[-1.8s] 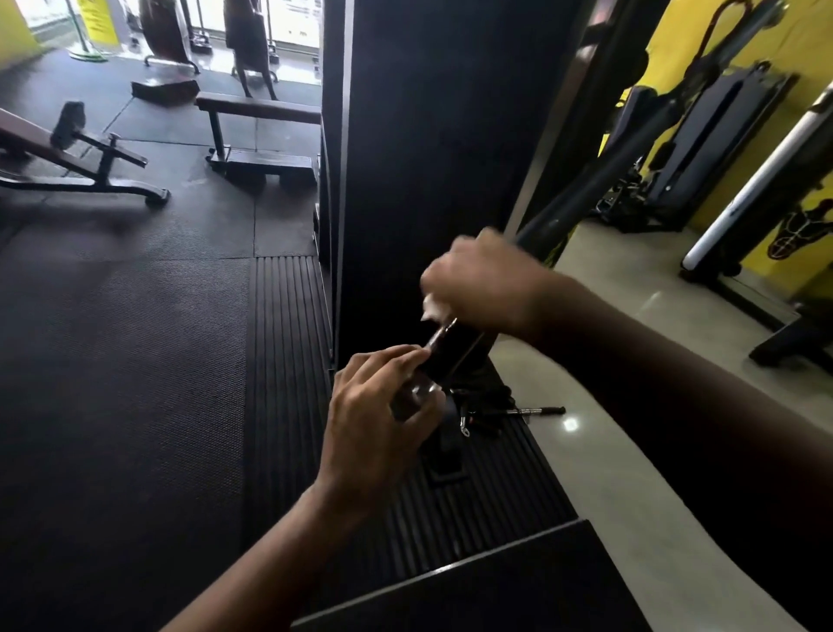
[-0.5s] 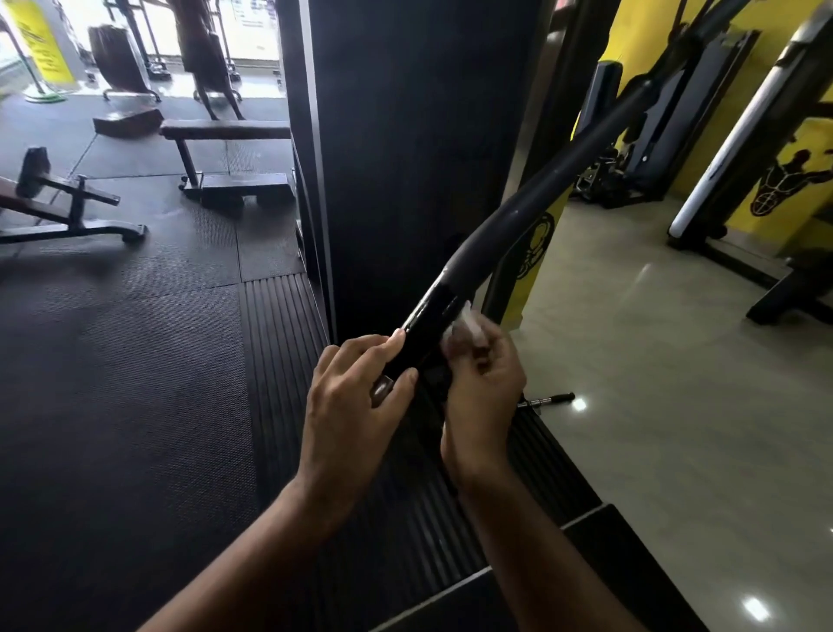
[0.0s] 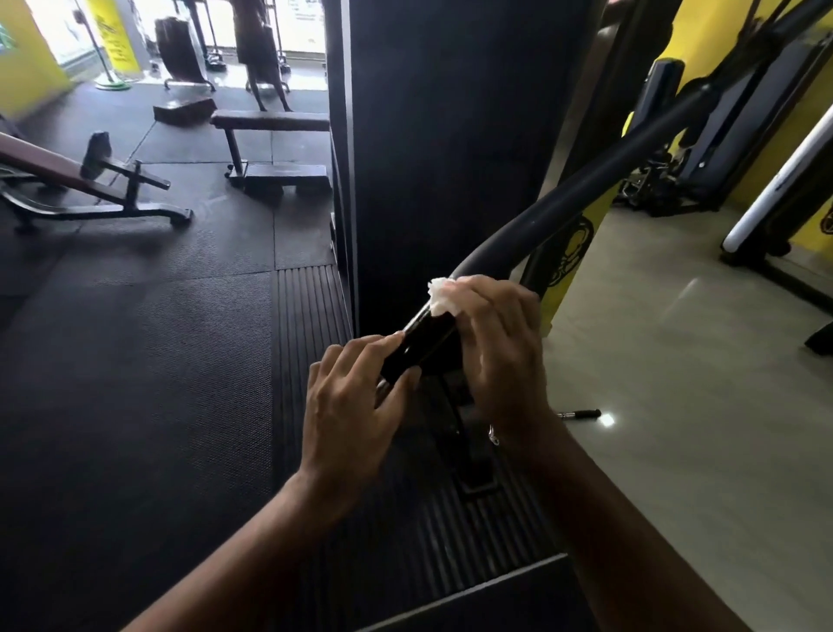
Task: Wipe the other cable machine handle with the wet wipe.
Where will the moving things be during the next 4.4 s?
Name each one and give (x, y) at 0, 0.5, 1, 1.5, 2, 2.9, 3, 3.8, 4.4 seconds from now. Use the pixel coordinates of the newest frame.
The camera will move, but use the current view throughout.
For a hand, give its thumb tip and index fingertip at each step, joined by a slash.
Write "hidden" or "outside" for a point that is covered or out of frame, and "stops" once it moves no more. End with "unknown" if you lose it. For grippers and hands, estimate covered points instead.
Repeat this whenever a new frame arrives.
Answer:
white wet wipe: (442, 296) (446, 284) (436, 281) (432, 285) (474, 294) (498, 262) (458, 258) (441, 248) (475, 244)
black lat pulldown bar: (586, 186) (581, 192) (583, 170) (565, 171) (571, 163) (571, 163) (568, 164) (573, 147) (587, 141)
left hand: (416, 371)/(400, 334) (424, 357)/(409, 324) (428, 341)/(423, 313) (429, 333)/(425, 306) (438, 329)/(439, 296) (421, 309)/(417, 276) (421, 312)/(419, 279) (439, 289)/(436, 261) (453, 295)/(452, 271)
right hand: (435, 329)/(437, 293) (453, 303)/(442, 272) (431, 277)/(428, 274) (439, 272)/(427, 276) (468, 311)/(471, 300) (481, 269)/(487, 260) (468, 270)/(467, 260) (457, 258)/(447, 239) (475, 245)/(474, 249)

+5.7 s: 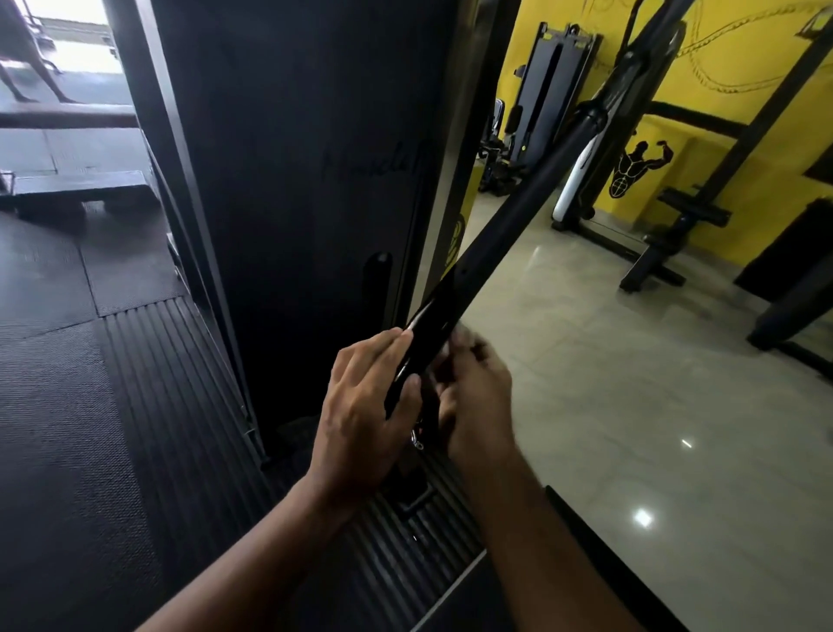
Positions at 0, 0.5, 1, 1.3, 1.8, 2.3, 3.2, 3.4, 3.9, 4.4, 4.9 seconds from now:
white wet wipe: (462, 336) (430, 344) (414, 322) (404, 299) (393, 276) (418, 271) (458, 263) (457, 268) (471, 250) (454, 217) (423, 183)
black lat pulldown bar: (534, 195) (507, 200) (502, 200) (522, 186) (523, 174) (518, 166) (521, 157) (516, 163) (513, 168) (524, 156) (515, 139)
left hand: (411, 379)/(398, 335) (385, 365)/(379, 325) (374, 357)/(369, 320) (383, 351)/(376, 315) (390, 334)/(382, 302) (402, 326)/(396, 291) (409, 294)/(408, 264) (404, 292)/(403, 261) (399, 284)/(397, 255) (395, 265)/(387, 236) (400, 233)/(390, 211)
right hand: (454, 337)/(444, 333) (425, 333)/(418, 329) (414, 330)/(416, 312) (411, 323)/(416, 296) (427, 276)/(405, 267) (417, 265)/(403, 267) (447, 277)/(459, 258) (434, 287)/(444, 267) (453, 261)/(458, 249) (443, 243)/(448, 221) (439, 180)/(419, 172)

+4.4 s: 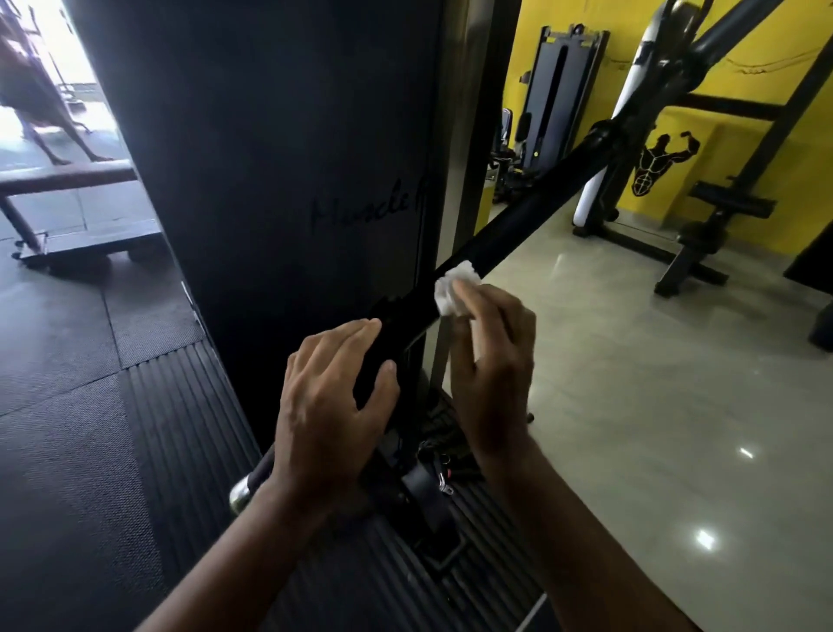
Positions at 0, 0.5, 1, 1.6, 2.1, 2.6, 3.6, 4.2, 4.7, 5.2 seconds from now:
white wet wipe: (456, 287) (411, 251) (408, 244) (469, 220) (469, 250) (475, 198) (474, 185) (507, 175) (537, 157) (531, 233)
black lat pulldown bar: (540, 206) (526, 187) (532, 173) (529, 186) (522, 188) (536, 173) (588, 130) (627, 121) (618, 122) (596, 145)
left hand: (385, 361)/(372, 321) (387, 321)/(373, 290) (388, 302)/(379, 271) (412, 281)/(396, 255) (413, 271)/(394, 247) (408, 259)/(396, 226) (447, 246)/(426, 223) (480, 258)/(464, 228) (500, 248)/(488, 228) (505, 251)/(489, 218)
right hand: (445, 320)/(449, 293) (431, 247)/(406, 237) (431, 220)/(409, 231) (474, 253)/(472, 232) (445, 258)/(442, 239) (459, 237)/(460, 220) (501, 179)/(474, 164) (513, 181)/(492, 179) (556, 180)/(543, 166) (506, 253)/(502, 240)

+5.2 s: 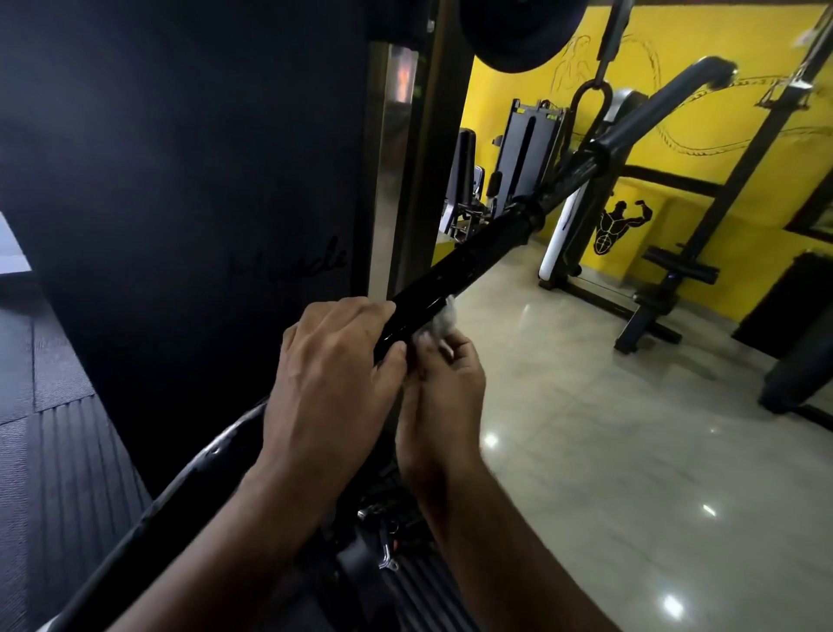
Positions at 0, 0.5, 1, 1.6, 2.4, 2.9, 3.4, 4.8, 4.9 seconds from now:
white wet wipe: (442, 321) (470, 291) (450, 245) (398, 262) (426, 241) (476, 267) (478, 213) (476, 195) (457, 214)
black lat pulldown bar: (501, 240) (512, 232) (525, 223) (535, 209) (537, 209) (532, 222) (536, 215) (577, 177) (572, 180)
left hand: (398, 347)/(385, 307) (394, 336)/(380, 303) (405, 323)/(383, 290) (411, 314)/(398, 281) (435, 283)/(417, 257) (442, 287)/(419, 259) (447, 281)/(427, 250) (449, 263)/(430, 229) (453, 258)/(435, 226)
right hand: (412, 342)/(413, 325) (451, 304)/(448, 287) (442, 284)/(439, 253) (413, 242)/(402, 245) (443, 242)/(426, 228) (451, 301)/(460, 282) (458, 269)/(456, 242) (481, 220)/(455, 205) (480, 213)/(452, 202)

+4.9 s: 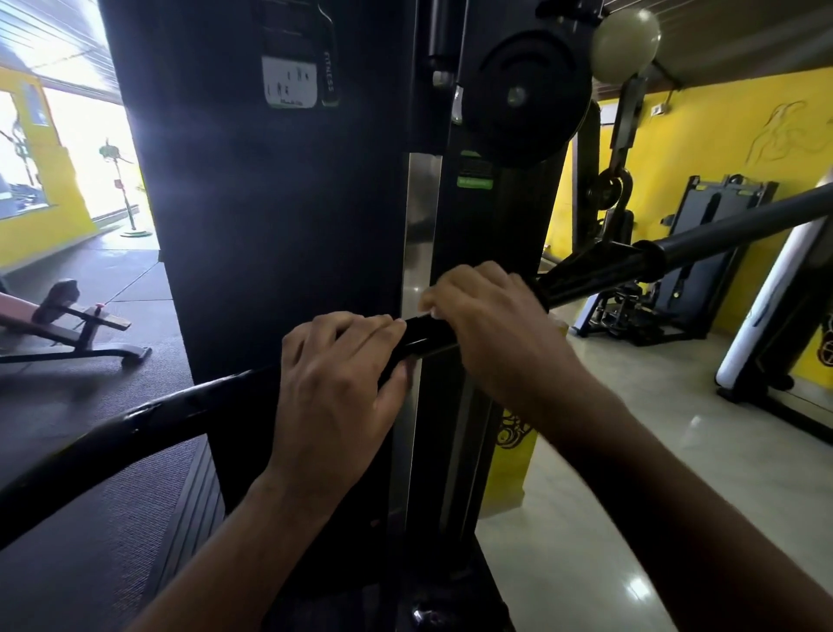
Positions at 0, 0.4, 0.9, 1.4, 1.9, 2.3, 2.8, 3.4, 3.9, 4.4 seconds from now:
white wet wipe: (431, 310) (471, 290) (487, 288) (494, 278) (493, 339) (511, 280) (444, 359) (716, 298) (670, 273) (646, 268)
black lat pulldown bar: (560, 283) (532, 308) (530, 307) (586, 279) (566, 285) (564, 286) (573, 288) (679, 289) (561, 287) (556, 286)
left hand: (403, 356)/(393, 321) (416, 353)/(408, 318) (431, 349)/(421, 318) (435, 338)/(422, 307) (432, 343)/(426, 308) (429, 343)/(422, 308) (417, 335)/(413, 298) (653, 314)/(638, 273) (648, 307)/(640, 270) (632, 313)/(617, 277)
right hand: (452, 311)/(432, 297) (453, 287)/(447, 298) (474, 281)/(470, 290) (494, 309)/(492, 288) (474, 334)/(483, 315) (490, 332)/(498, 307) (450, 355)/(441, 345) (724, 314)/(731, 298) (687, 306)/(683, 274) (647, 303)/(648, 275)

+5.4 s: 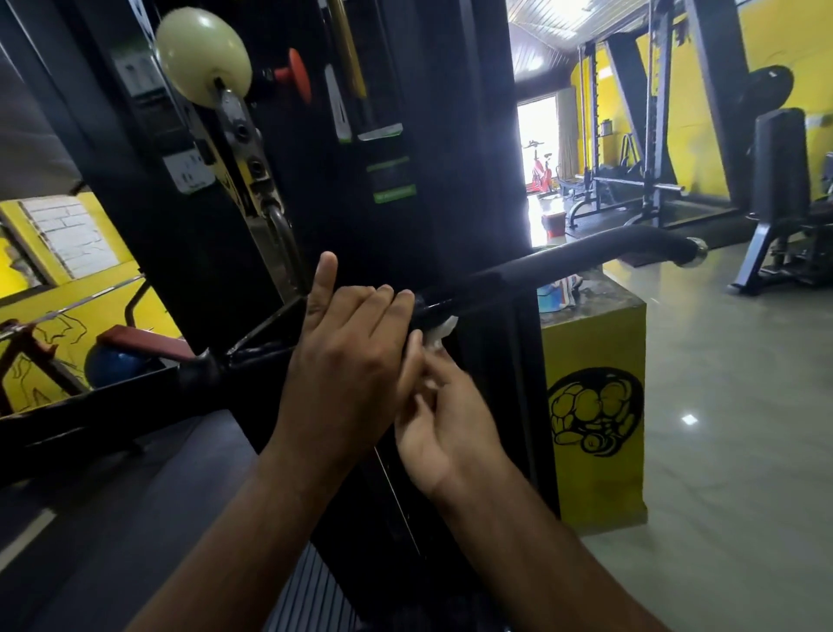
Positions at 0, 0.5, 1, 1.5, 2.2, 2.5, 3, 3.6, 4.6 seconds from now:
white wet wipe: (441, 331) (436, 326) (433, 275) (424, 288) (427, 293) (423, 293) (523, 302) (497, 333) (564, 257)
black lat pulldown bar: (286, 358) (266, 372) (262, 369) (257, 368) (284, 365) (286, 363) (295, 353) (293, 355) (325, 344)
left hand: (404, 327)/(390, 291) (394, 330)/(377, 292) (385, 333)/(371, 292) (385, 334)/(372, 298) (425, 334)/(407, 305) (434, 338)/(417, 305) (445, 331)/(431, 305) (441, 329)/(430, 299) (450, 322)/(433, 286)
right hand: (414, 346)/(413, 325) (422, 336)/(421, 318) (429, 311)/(423, 284) (459, 276)/(415, 283) (449, 289)/(427, 287) (464, 283)/(447, 300) (511, 334)/(516, 324) (470, 331)/(462, 308) (563, 270)/(571, 237)

